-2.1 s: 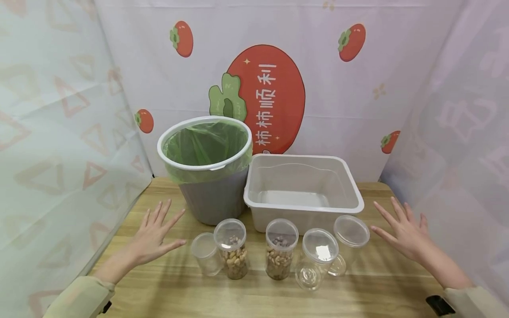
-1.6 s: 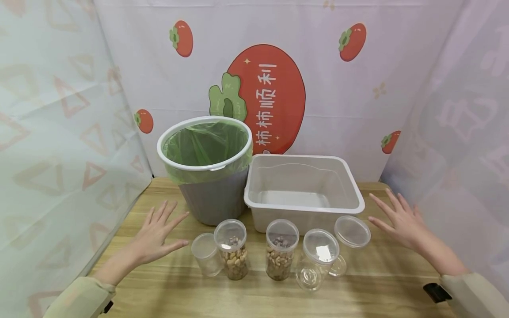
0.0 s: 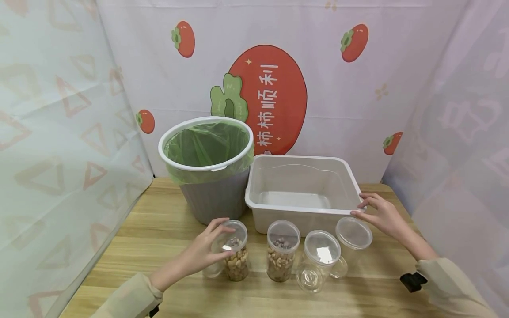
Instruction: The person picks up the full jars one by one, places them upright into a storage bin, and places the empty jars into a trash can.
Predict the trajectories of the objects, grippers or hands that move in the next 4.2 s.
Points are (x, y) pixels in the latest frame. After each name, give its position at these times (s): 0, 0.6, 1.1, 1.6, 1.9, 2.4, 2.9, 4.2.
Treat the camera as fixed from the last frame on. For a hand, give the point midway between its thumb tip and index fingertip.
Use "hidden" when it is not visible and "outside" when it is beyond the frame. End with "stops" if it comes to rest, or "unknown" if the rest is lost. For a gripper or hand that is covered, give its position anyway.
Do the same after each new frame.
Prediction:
clear lidded jar of nuts: (234, 252) (233, 249) (233, 223) (237, 195) (248, 178) (271, 169) (277, 175) (274, 188)
left hand: (234, 244) (233, 238) (231, 208) (237, 171) (250, 152) (276, 144) (282, 154) (281, 178)

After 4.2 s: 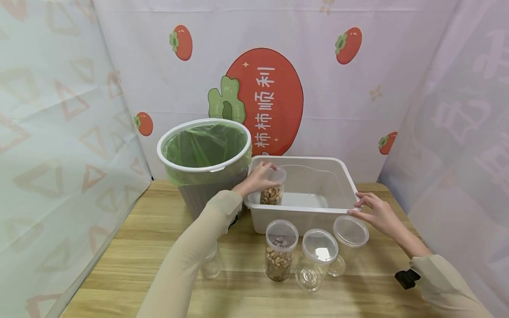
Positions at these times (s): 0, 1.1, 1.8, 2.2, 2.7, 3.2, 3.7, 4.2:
clear lidded jar of nuts: (280, 252) (280, 252) (280, 252) (280, 252) (280, 252) (281, 252) (281, 250) (283, 231)
left hand: (278, 179) (276, 187) (284, 219) (288, 234) (290, 243) (290, 245) (288, 237) (292, 214)

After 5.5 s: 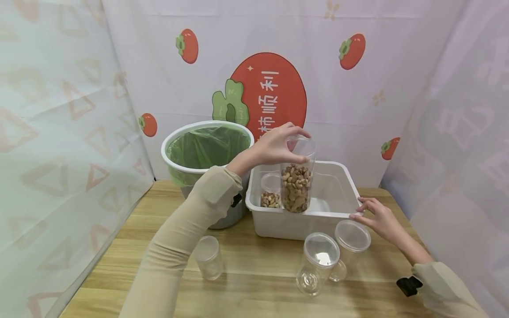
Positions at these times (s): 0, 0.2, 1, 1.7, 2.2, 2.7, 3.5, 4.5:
clear lidded jar of nuts: (297, 177) (298, 174) (301, 187) (302, 196) stops
left hand: (310, 149) (311, 148) (315, 168) (314, 186) (312, 193) (312, 196) (305, 192) (247, 180)
right hand: (358, 217) (358, 218) (358, 217) (357, 218) (357, 218) (357, 218) (359, 212) (348, 226)

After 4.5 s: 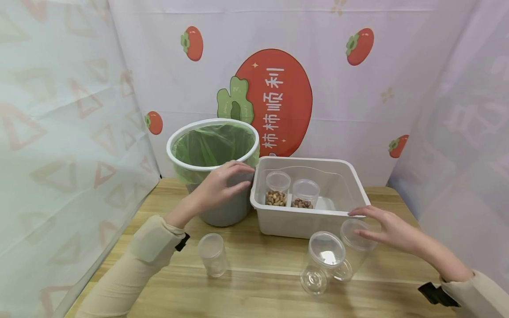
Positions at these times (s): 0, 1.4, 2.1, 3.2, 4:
tall empty clear lidded jar: (352, 250) (355, 247) (366, 202) (293, 124) (247, 122)
left hand: (251, 179) (195, 169) stops
right hand: (354, 226) (355, 233) (375, 174) (317, 99) (259, 94)

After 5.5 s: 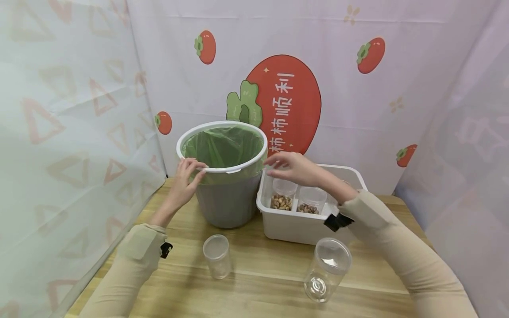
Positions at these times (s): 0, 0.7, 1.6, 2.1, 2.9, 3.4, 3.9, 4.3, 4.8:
tall empty clear lidded jar: (327, 269) (327, 269) (327, 269) (327, 270) (324, 264) (318, 249) (305, 229) (299, 208) (291, 170)
right hand: (266, 171) (312, 230) (329, 259) (330, 261) (325, 252) (326, 237) (322, 214) (323, 192) (325, 155)

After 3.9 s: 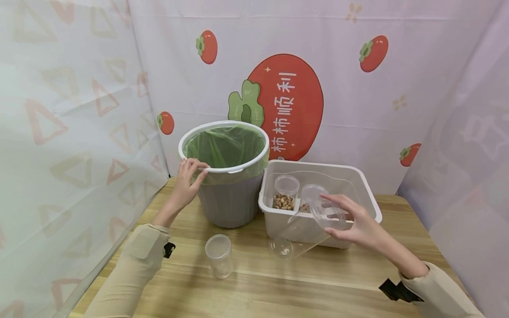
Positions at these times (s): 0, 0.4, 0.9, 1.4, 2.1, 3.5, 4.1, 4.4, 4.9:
tall empty clear lidded jar: (307, 230) (300, 208) (293, 170) (279, 138) (252, 136) hidden hidden hidden hidden
right hand: (324, 215) (325, 192) (327, 155) (312, 122) (269, 115) (246, 155) (232, 206) (229, 224) (223, 243)

